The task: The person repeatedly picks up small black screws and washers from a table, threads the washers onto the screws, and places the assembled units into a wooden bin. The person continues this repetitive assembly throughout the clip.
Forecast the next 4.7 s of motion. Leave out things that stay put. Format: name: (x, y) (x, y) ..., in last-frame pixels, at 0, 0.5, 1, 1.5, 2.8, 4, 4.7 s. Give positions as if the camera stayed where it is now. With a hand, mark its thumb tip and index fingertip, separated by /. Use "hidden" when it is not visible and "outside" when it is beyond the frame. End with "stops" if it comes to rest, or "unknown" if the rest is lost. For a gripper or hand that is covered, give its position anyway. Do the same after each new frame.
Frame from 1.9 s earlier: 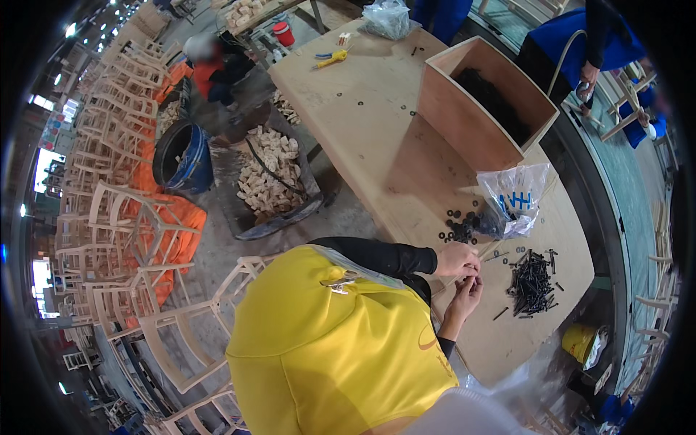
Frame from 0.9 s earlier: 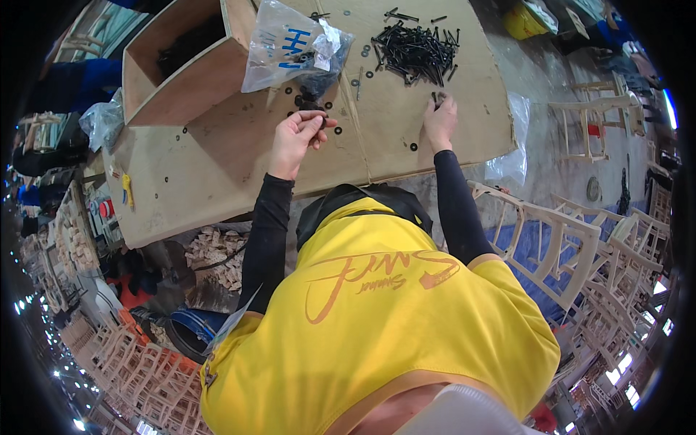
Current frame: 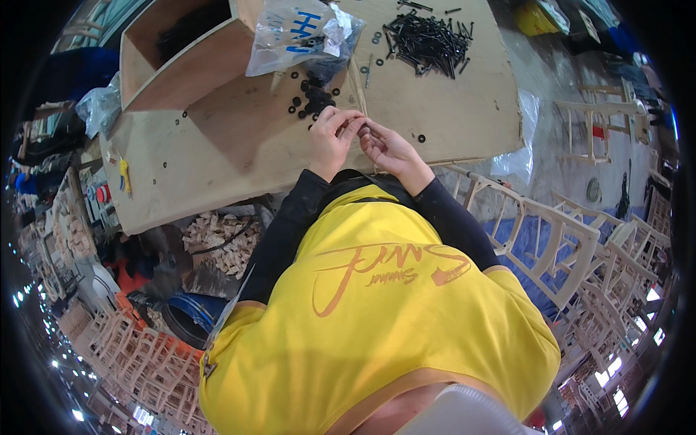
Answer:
black screw: (364, 125) (336, 89) hidden hidden hidden hidden hidden
black washer: (361, 122) (336, 89) hidden hidden hidden hidden hidden
small bunch of black screws: hidden hidden hidden (413, 74) (377, 108) (382, 108) (360, 113)
black washer: hidden hidden hidden (336, 116) (370, 104) hidden hidden
left hand: (361, 122)/(360, 114) (338, 86)/(333, 81) (287, 71)/(293, 56) (334, 120)/(336, 115) (367, 107)/(362, 103) (146, 9)/(137, 15) (346, 101)/(346, 99)
right hand: (371, 120)/(365, 125) (368, 118)/(359, 117) (401, 63)/(399, 49) (409, 78)/(414, 71) (387, 106)/(375, 110) (386, 110)/(381, 110) (359, 119)/(354, 112)

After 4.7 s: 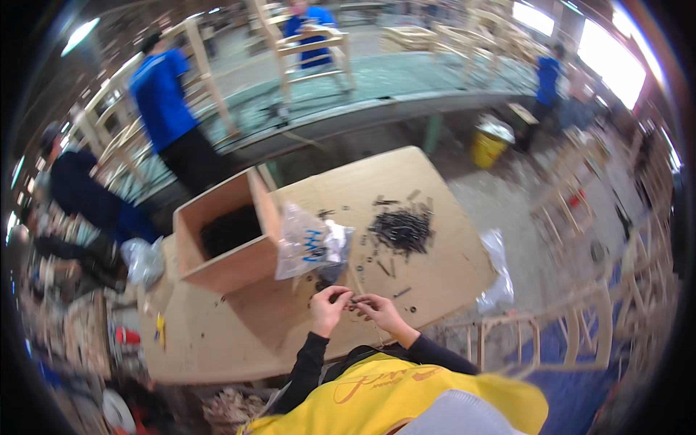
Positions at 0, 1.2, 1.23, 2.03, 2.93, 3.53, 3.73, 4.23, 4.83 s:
small bunch of black screws: (358, 301) (359, 302) (358, 300) (372, 294) (367, 301) (315, 261) (242, 227) hidden hidden
black screw: (383, 268) (383, 268) (383, 268) (383, 268) (383, 268) (383, 268) (379, 265) (367, 287) (363, 300)
left hand: (346, 294)/(346, 293) (349, 300)/(347, 296) (345, 297)/(342, 294) (362, 294)/(362, 287) (362, 298)/(360, 293) (313, 265)/(306, 268) (247, 242)/(243, 231) (359, 300)/(358, 293) (359, 300)/(358, 295)
right hand: (358, 305)/(354, 301) (360, 306)/(356, 300) (361, 305)/(358, 298) (379, 288)/(374, 285) (372, 296)/(369, 299) (378, 283)/(382, 277) (384, 272)/(389, 263) (374, 289)/(368, 284) (370, 301)/(362, 297)

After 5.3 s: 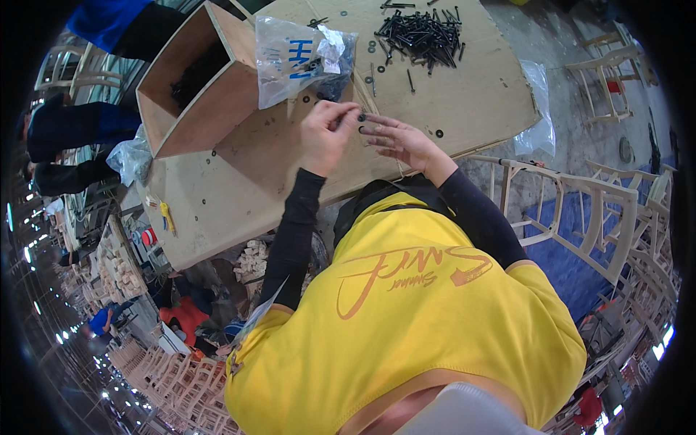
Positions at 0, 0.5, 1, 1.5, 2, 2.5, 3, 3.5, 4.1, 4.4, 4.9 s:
black screw: (410, 80) (405, 80) (376, 116) (367, 123) (366, 130) (186, 77) hidden hidden hidden hidden hidden
black washer: hidden hidden (337, 118) (357, 120) (365, 130) (186, 78) hidden hidden hidden hidden hidden
black washer: hidden hidden hidden hidden hidden hidden (331, 126) (344, 140) (353, 113) (357, 115) (376, 110)
left hand: (351, 110)/(349, 103) (320, 112)/(318, 104) (339, 119)/(339, 118) (355, 120)/(355, 115) (363, 131)/(362, 128) (190, 77)/(186, 65) (328, 130)/(329, 121) (341, 141)/(343, 134) (349, 117)/(351, 109) (354, 115)/(358, 109) (375, 109)/(379, 104)
right hand: (382, 125)/(371, 117) (409, 86)/(416, 79) (385, 120)/(386, 115) (375, 129)/(374, 124) (369, 132)/(367, 128) (411, 88)/(409, 83) (423, 26)/(440, 13) (415, 33)/(426, 19) (420, 62)/(425, 57) (419, 46)/(427, 44) (434, 61)/(428, 61)

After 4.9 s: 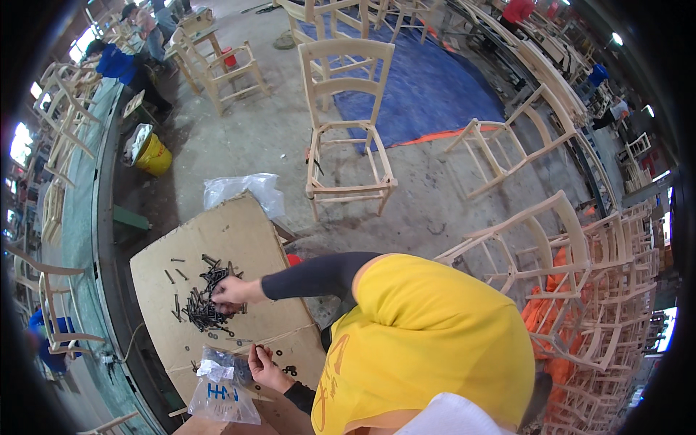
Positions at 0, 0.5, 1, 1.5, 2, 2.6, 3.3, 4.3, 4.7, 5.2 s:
black washer: (259, 347) (275, 339) (287, 362) (285, 378) outside hidden hidden hidden hidden hidden
black screw: (215, 296) (282, 333) (292, 359) (289, 378) outside hidden hidden hidden hidden hidden
small bunch of black screws: hidden hidden hidden hidden hidden (246, 297) (246, 291) (252, 318) (252, 323) (268, 352)
black washer: hidden hidden hidden hidden hidden (286, 365) (284, 366) (270, 369) (273, 366) (263, 357)
left hand: (258, 349)/(254, 344) (278, 345)/(274, 340) (286, 370)/(282, 367) (279, 384)/(278, 381) outside (290, 363)/(282, 365) (286, 365)/(279, 366) (268, 372)/(268, 366) (270, 369)/(272, 365) (263, 359)/(261, 356)
right hand: (214, 300)/(216, 302) (271, 331)/(275, 336) (285, 352)/(293, 361) (292, 370)/(293, 374) (281, 339)/(283, 344) (248, 297)/(239, 293) (243, 290)/(244, 288) (243, 310)/(247, 316) (242, 316)/(248, 320) (267, 352)/(265, 351)

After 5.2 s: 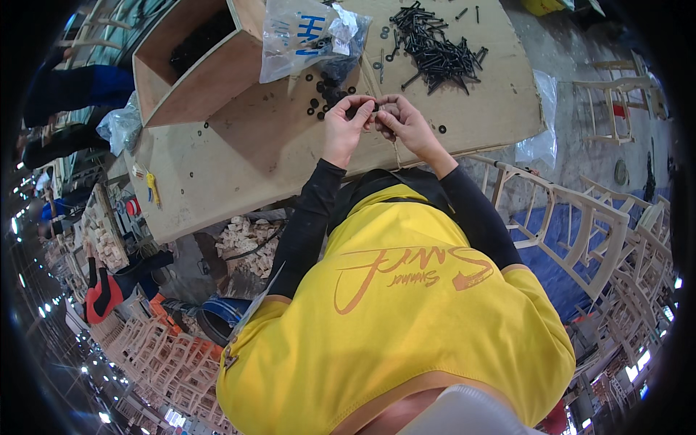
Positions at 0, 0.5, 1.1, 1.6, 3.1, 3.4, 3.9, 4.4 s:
small bunch of black screws: (380, 113) (385, 115) (387, 127) (373, 109) (379, 114) (373, 119) (359, 94) hidden
left hand: (371, 105)/(374, 101) (379, 118)/(376, 110) (383, 128)/(379, 121) (379, 114)/(371, 110) (377, 112)/(375, 108) (380, 113)/(377, 106) (363, 101)/(359, 94) (280, 59)/(265, 51)
right hand: (381, 112)/(378, 107) (388, 104)/(375, 100) (386, 112)/(371, 101) (379, 108)/(364, 97) (383, 108)/(377, 106) (382, 111)/(377, 115) (386, 105)/(380, 105) (434, 75)/(430, 65)

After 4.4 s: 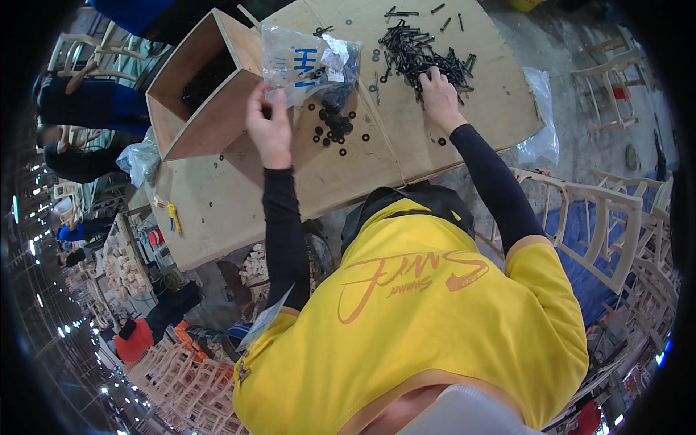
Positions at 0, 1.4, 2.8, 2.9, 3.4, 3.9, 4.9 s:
small bunch of black screws: hidden (390, 107) (380, 114) (378, 114) (383, 120) (381, 120) (381, 131)
black washer: hidden hidden (354, 106) (364, 109) (376, 119) (231, 65) hidden
left hand: (280, 93)/(267, 86) (384, 114)/(381, 109) (349, 107)/(351, 99) (360, 110)/(360, 105) (372, 124)/(367, 120) (230, 62)/(221, 62) (365, 132)/(363, 126)
right hand: (429, 90)/(424, 81) (389, 106)/(381, 100) (378, 117)/(373, 116) (377, 118)/(372, 116) (380, 120)/(374, 119) (384, 120)/(376, 115) (385, 120)/(376, 125)

